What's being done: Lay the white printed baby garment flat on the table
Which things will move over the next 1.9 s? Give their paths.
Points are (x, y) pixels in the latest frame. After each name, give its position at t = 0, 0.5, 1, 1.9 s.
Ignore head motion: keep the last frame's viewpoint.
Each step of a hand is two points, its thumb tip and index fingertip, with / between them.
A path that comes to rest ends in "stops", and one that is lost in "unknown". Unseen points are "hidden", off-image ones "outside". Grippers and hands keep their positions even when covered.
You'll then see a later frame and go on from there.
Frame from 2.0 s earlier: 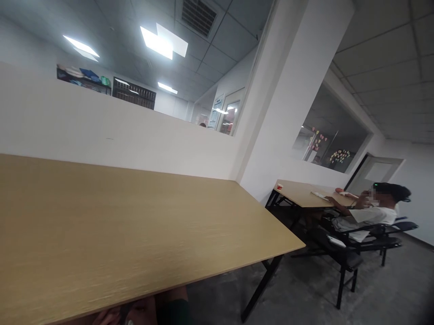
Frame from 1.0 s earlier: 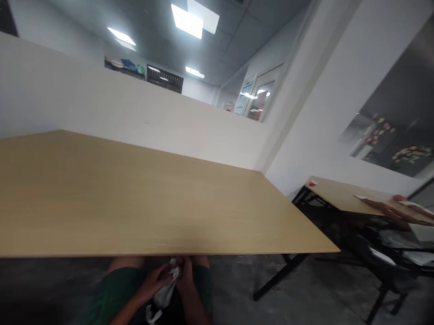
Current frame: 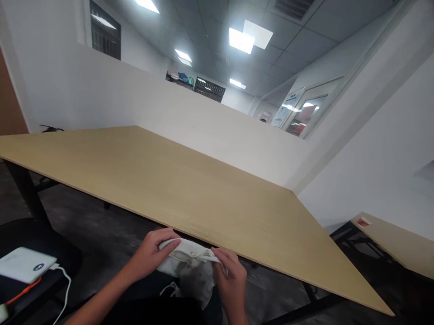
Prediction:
white printed baby garment: (191, 266) (176, 296) (180, 294) (182, 303)
left hand: (181, 239)/(180, 247) (177, 253)/(186, 251) (182, 261)/(191, 251) (191, 264)/(180, 275)
right hand: (216, 258)/(210, 251) (187, 304)/(187, 281) (196, 264)/(190, 268) (195, 280)/(193, 295)

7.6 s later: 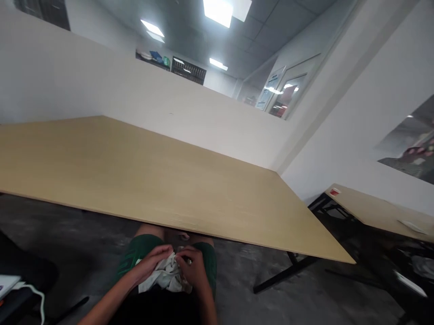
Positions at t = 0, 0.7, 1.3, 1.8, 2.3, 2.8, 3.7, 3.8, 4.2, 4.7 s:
white printed baby garment: (166, 276) (164, 275) (158, 275) (157, 275) (160, 275) (167, 269) (161, 265) (167, 258) (196, 249) (214, 232)
left hand: (173, 250)/(172, 254) (174, 252)/(172, 254) (169, 254)/(168, 257) (170, 255)/(167, 257) (171, 252)/(168, 258) (160, 248)/(157, 254) (166, 220)/(169, 226) (166, 211)/(174, 210) (158, 220)/(165, 212) (204, 247)/(203, 238)
right hand: (177, 256)/(174, 259) (176, 255)/(176, 256) (172, 257)/(172, 259) (172, 254)/(171, 257) (173, 254)/(171, 258) (194, 262)/(196, 263) (162, 275)/(163, 285) (182, 255)/(180, 266) (230, 235)/(219, 242) (232, 230)/(222, 219)

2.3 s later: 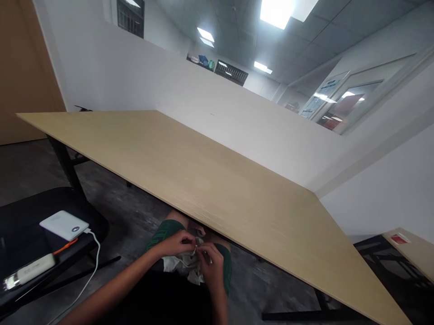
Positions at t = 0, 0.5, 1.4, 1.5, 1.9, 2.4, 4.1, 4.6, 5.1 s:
white printed baby garment: (184, 265) (190, 261) (194, 259) (200, 254) (228, 255) (250, 244) (228, 259) (209, 254) (209, 237)
left hand: (196, 246)/(192, 251) (187, 239)/(183, 243) (206, 218)/(207, 224) (206, 209)/(211, 209) (202, 217)/(207, 210) (233, 255)/(233, 246) unknown
right hand: (198, 249)/(195, 252) (217, 265)/(217, 266) (192, 268)/(191, 278) (212, 256)/(207, 265) (268, 254)/(252, 256) (280, 252)/(264, 235) (304, 282)/(290, 282) (290, 265)/(268, 251) (286, 253)/(266, 240)

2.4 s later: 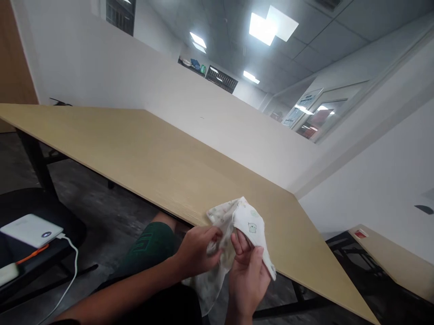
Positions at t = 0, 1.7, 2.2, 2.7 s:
white printed baby garment: (234, 239) (214, 255) (196, 251) (196, 235)
right hand: (258, 242)/(246, 229) (279, 271)/(268, 272) (269, 257)/(251, 246) (266, 247)/(249, 237)

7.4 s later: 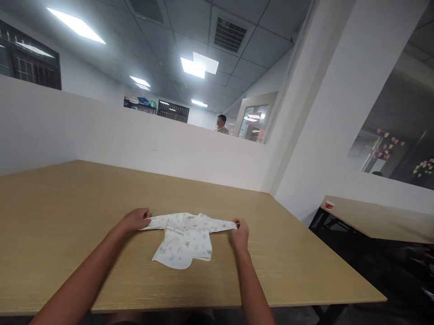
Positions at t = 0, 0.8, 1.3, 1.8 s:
left hand: (150, 218)/(147, 218) (146, 214)/(151, 205) (169, 216)/(171, 214) (165, 219)/(164, 213)
right hand: (233, 227)/(230, 221) (216, 234)/(216, 227) (204, 236)/(202, 232) (211, 247)/(208, 246)

